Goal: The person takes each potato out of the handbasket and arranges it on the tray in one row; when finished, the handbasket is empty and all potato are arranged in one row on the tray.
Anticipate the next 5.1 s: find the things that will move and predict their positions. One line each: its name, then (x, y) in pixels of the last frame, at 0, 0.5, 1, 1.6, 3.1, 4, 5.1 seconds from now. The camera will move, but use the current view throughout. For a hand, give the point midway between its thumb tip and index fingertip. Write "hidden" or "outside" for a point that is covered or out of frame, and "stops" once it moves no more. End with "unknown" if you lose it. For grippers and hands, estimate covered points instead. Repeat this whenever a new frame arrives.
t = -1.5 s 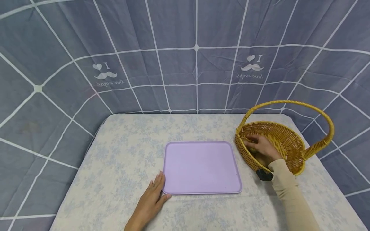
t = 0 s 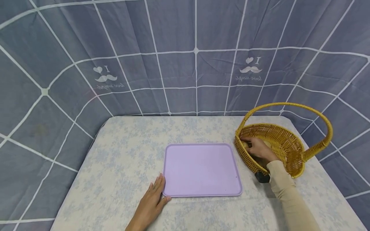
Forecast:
oblong brownish potato: hidden (246, 142) (223, 136) (170, 165) (175, 165) stops
right hand: (241, 143) (243, 141) (221, 137) (167, 164) (172, 166) (228, 142) (261, 138)

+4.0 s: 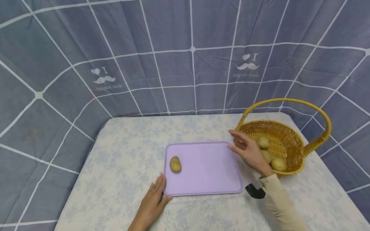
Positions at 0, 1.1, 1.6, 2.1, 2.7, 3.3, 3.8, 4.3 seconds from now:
round yellow potato: (263, 142) (263, 142) (262, 142) (264, 133) (229, 132) (189, 155) (188, 161) (186, 162)
right hand: (227, 139) (261, 134) (259, 140) (264, 131) (230, 131) (187, 154) (186, 160) (184, 161)

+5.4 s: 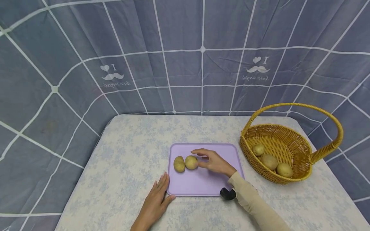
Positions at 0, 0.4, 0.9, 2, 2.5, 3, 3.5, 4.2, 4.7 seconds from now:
small pale yellow potato: (258, 150) (258, 150) (258, 150) (258, 150) (258, 150) (256, 148) (254, 142) (254, 133) (230, 139)
right hand: (192, 158) (216, 143) (254, 128) (253, 135) (251, 142) (250, 146) (252, 139) (253, 130) (229, 136)

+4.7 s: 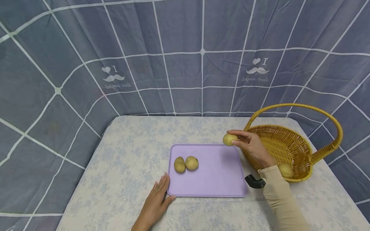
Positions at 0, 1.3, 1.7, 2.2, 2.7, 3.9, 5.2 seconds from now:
small pale yellow potato: (230, 140) (205, 162) stops
right hand: (229, 137) (201, 160) (200, 160) (201, 159) (213, 149) (265, 141) (257, 159)

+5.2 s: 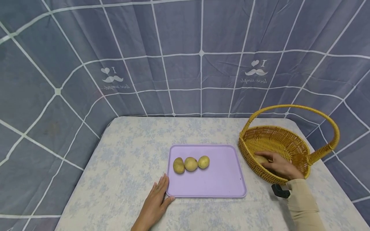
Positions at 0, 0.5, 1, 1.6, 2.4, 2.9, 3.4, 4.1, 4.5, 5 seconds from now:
large tan oval potato: (262, 160) (262, 159) (261, 151) (237, 147) (218, 160) stops
right hand: (256, 159) (257, 158) (258, 149) (236, 146) (214, 159) (213, 159) (213, 158) (229, 150) (262, 145) (272, 153)

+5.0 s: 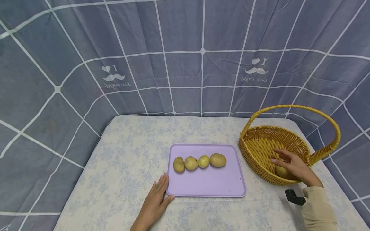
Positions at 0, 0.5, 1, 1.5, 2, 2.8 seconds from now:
golden oval potato: (283, 171) (283, 171) (274, 167) (273, 162) (263, 151) (233, 160)
right hand: (272, 154) (269, 161) (268, 164) (268, 159) (262, 148) (229, 157)

